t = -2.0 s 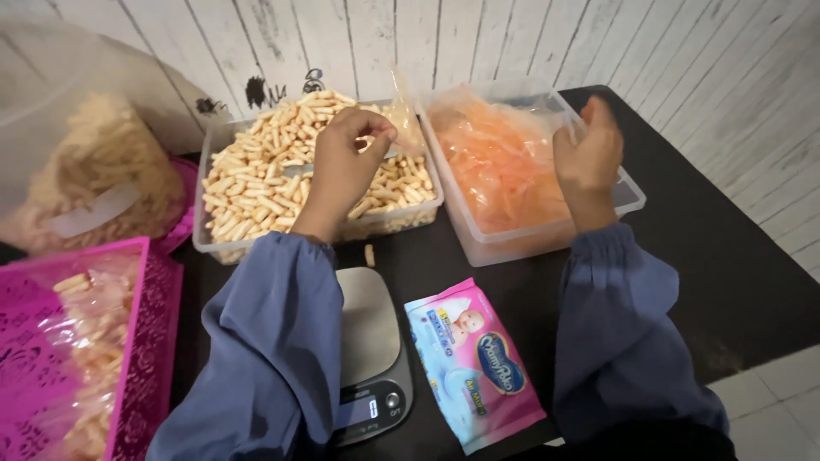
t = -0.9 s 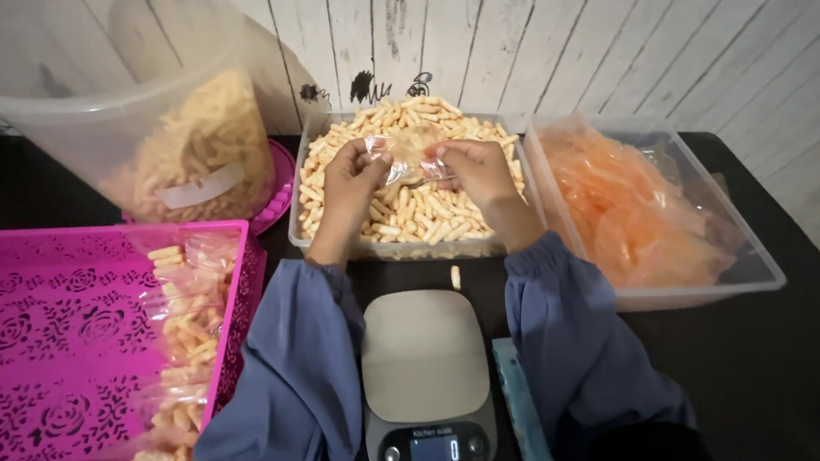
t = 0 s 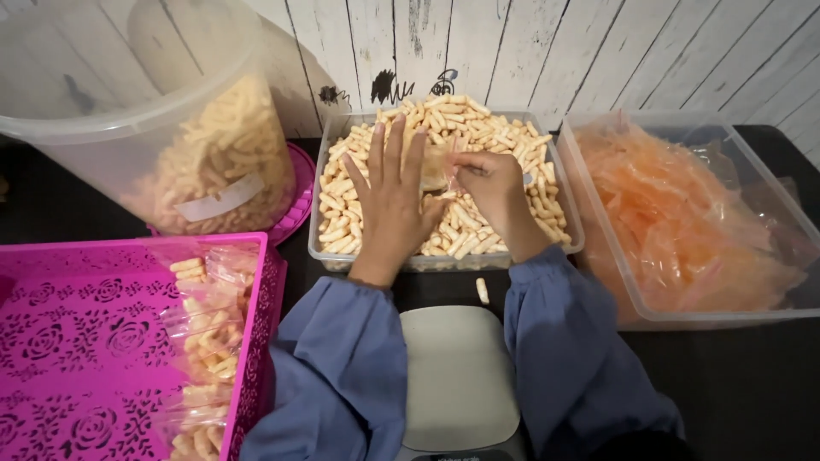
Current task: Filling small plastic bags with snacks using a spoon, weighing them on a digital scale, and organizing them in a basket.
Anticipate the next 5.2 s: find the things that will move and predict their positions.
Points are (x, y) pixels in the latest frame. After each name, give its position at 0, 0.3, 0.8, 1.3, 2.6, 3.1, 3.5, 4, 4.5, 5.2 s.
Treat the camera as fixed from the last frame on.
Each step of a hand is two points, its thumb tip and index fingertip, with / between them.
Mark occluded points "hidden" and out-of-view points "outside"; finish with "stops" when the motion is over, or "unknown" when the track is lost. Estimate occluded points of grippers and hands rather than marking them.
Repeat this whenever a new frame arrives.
small clear zip bag: (436, 166) (433, 180) (426, 191) (374, 157) (379, 166) (398, 176) (406, 186) (408, 189) (406, 188) (393, 176)
metal spoon: (527, 178) (527, 178) (527, 178) (466, 186) (511, 161) (501, 164) (488, 155) (469, 156) (441, 175) (514, 144)
left hand: (445, 201)/(421, 131) (437, 194)/(425, 131) (451, 204)/(421, 150) (415, 170)/(353, 129) (417, 176)/(360, 133) (433, 200)/(382, 133) (440, 206)/(396, 148) (434, 205)/(399, 151) (438, 205)/(402, 153) (417, 172)/(383, 150)
right hand: (456, 169)/(451, 153) (435, 179)/(424, 169) (436, 181)/(428, 170) (503, 183)/(514, 166) (541, 131)/(530, 148) (544, 144)/(529, 150) (543, 132)/(530, 134) (507, 125)/(494, 134) (471, 148)/(458, 154) (562, 111)/(544, 121)

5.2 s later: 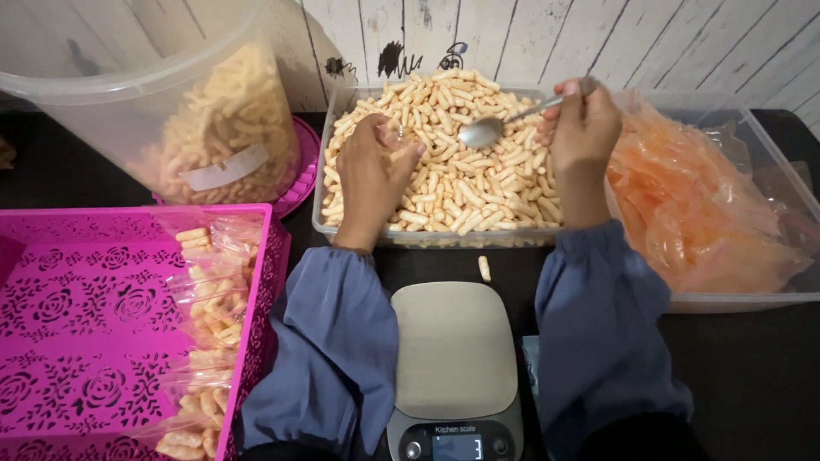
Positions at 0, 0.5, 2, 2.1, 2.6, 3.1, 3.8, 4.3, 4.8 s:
small clear zip bag: (398, 149) (399, 148) (397, 150) (398, 150) (399, 150) (406, 154) (391, 136) (443, 143) (449, 181)
metal spoon: (523, 114) (506, 139) (522, 125) (509, 141) (498, 142) (485, 115) (462, 156) hidden hidden
left hand: (423, 145)/(389, 122) (426, 160)/(390, 119) (416, 151)/(388, 120) (420, 161)/(388, 124) (423, 163)/(391, 124) (428, 165)/(399, 124) (421, 137)/(371, 105) (400, 111)/(430, 80) (449, 227)/(429, 164)
right hand: (574, 85)/(555, 95) (554, 120)/(537, 127) (563, 96)/(547, 104) (552, 110)/(540, 119) (559, 121)/(546, 127) (545, 86)/(528, 97) (497, 152)/(491, 153) (426, 199)/(428, 155) (453, 250)/(445, 205)

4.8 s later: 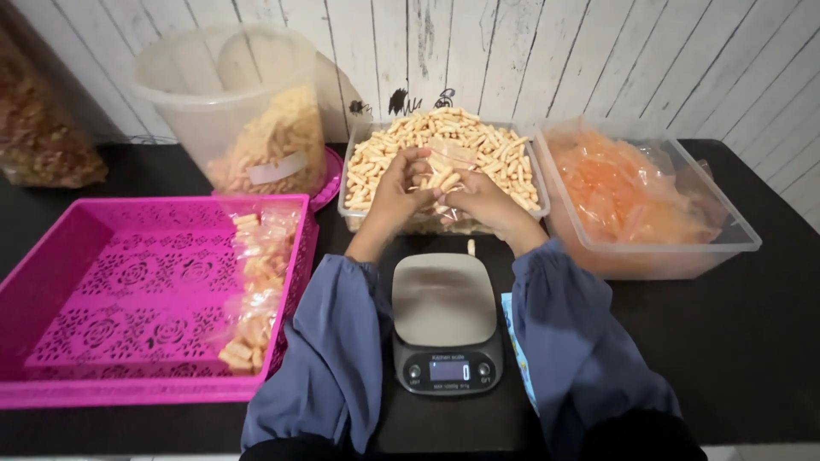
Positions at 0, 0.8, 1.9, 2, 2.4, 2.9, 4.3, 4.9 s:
small clear zip bag: (442, 173) (436, 289) (436, 289) (436, 289) (437, 290) (417, 258) (214, 212) (241, 224)
left hand: (441, 193)/(427, 151) (428, 243)/(421, 230) (368, 259)/(371, 258) (369, 261)/(372, 258) (395, 263)/(398, 257) (406, 242)/(405, 237) (175, 190)/(177, 187) (215, 212)/(207, 209)
right hand: (443, 205)/(438, 180) (455, 234)/(452, 232) (487, 258)/(487, 253) (484, 260)/(483, 254) (461, 270)/(462, 264) (426, 239)/(433, 224) (229, 188)/(228, 182) (248, 204)/(248, 203)

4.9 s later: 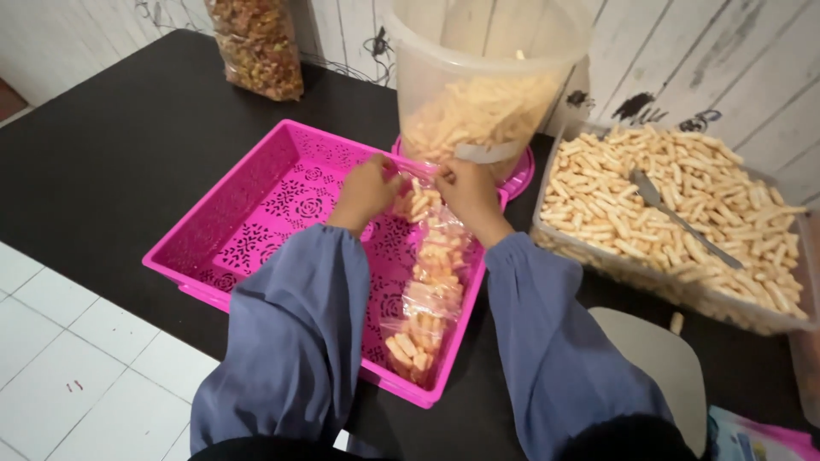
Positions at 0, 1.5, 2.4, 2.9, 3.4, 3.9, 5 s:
small clear zip bag: (418, 196) (430, 205) (442, 207) stops
left hand: (404, 179)/(393, 171) (416, 199)/(405, 175) (794, 342)/(800, 300) outside outside outside outside
right hand: (434, 179)/(432, 177) (462, 175)/(470, 185) outside outside outside outside outside

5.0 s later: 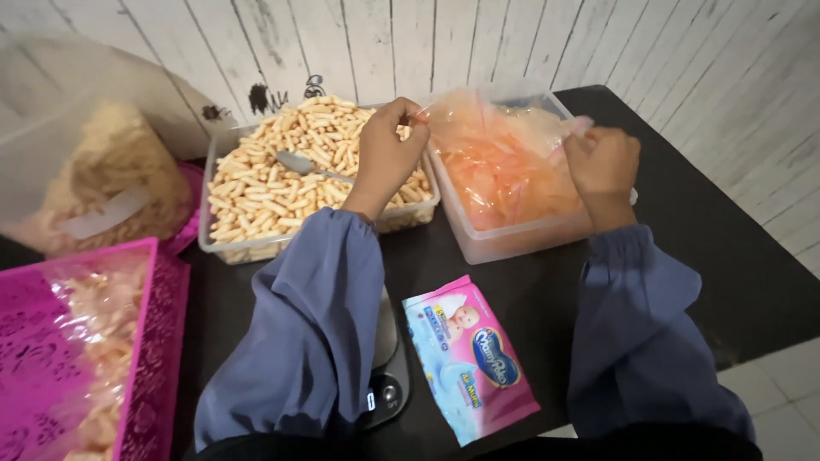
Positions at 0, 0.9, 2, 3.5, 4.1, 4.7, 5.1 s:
metal spoon: (320, 172) (320, 172) hidden (330, 175) (370, 142) (370, 160) (365, 157)
small clear zip bag: (442, 118) (380, 187) (303, 153) (265, 166) stops
left hand: (424, 127)/(424, 122) (352, 183)/(355, 177) (304, 175)/(302, 160) (294, 177)/(243, 139) (288, 173)/(238, 146) (295, 177)/(251, 147) (294, 176)/(252, 149)
right hand: (572, 138)/(581, 139) (419, 193)/(423, 174) (320, 174)/(319, 168) (355, 191)/(367, 184) (385, 117)/(382, 131) (395, 142)/(388, 146) (390, 134)/(382, 141)

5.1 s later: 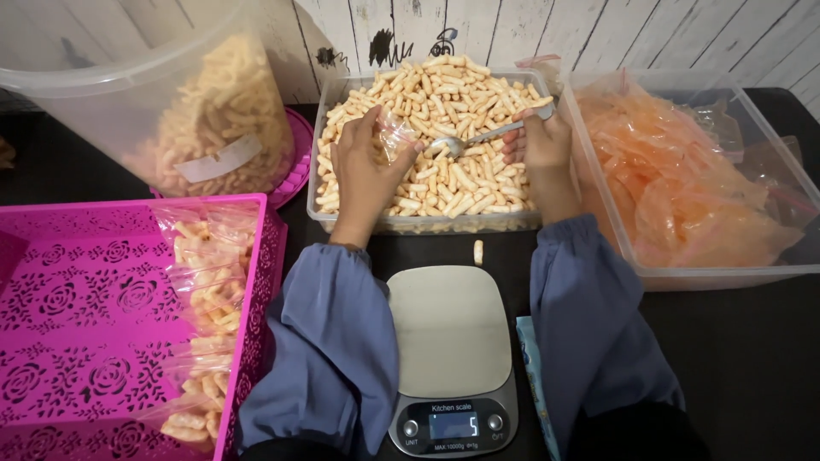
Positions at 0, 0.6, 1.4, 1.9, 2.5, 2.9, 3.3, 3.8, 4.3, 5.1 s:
metal spoon: (487, 134) (473, 144) (458, 120) (484, 141) (500, 112) (457, 123) (477, 101) (482, 143) (500, 113) (501, 119)
small clear zip bag: (396, 137) (398, 141) (407, 154) (403, 145) (406, 147) (406, 153) (402, 146) (394, 138) stops
left hand: (424, 152)/(380, 111) (421, 153)/(383, 115) (428, 161)/(401, 124) (419, 160)/(388, 120) (425, 164)/(392, 120) (425, 165)/(398, 125) (412, 145)/(388, 121) (415, 144)/(378, 114) stops
right hand: (529, 114)/(516, 120) (510, 127)/(501, 129) (497, 98)/(482, 103) (514, 128)/(501, 131) (559, 94)/(545, 98) (492, 104)/(480, 109) (528, 84)/(517, 80) (511, 127)/(502, 132) (557, 93)/(537, 104) (548, 97)/(528, 109)

